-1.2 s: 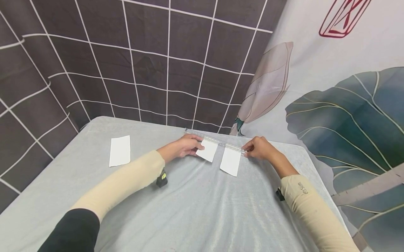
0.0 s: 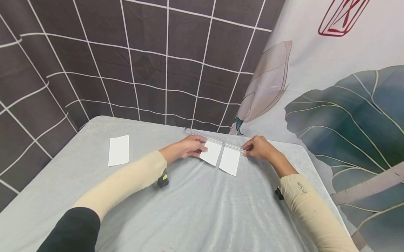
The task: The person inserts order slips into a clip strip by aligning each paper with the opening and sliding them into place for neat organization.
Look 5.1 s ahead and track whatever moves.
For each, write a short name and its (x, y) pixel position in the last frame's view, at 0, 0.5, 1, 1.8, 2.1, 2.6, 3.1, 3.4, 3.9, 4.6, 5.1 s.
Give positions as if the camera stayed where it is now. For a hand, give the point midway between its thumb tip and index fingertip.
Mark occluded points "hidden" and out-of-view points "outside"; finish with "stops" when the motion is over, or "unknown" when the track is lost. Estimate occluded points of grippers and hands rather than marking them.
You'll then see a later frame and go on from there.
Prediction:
left hand: (210, 146) (203, 149) (195, 149) (181, 148) (173, 149) (163, 149) (150, 148) (143, 147) (130, 146) (116, 147) (114, 148)

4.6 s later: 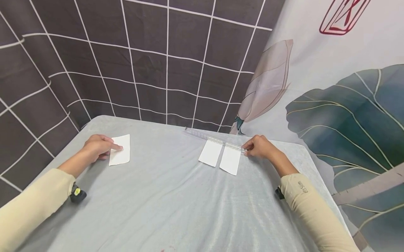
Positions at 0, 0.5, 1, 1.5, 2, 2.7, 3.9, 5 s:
white paper order slip: (120, 150) (120, 150) (122, 149) (127, 146) (138, 140) (153, 141) (176, 138) (185, 139)
left hand: (117, 147) (115, 148) (119, 146) (124, 141) (135, 138) (153, 137) (175, 136) (184, 137)

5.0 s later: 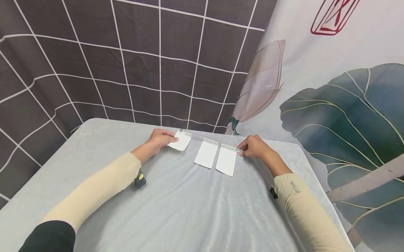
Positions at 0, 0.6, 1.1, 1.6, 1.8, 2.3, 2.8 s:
white paper order slip: (181, 141) (185, 144) (188, 145) stops
left hand: (179, 138) (184, 140) (187, 141) (182, 138) (178, 133) (185, 131) (184, 132)

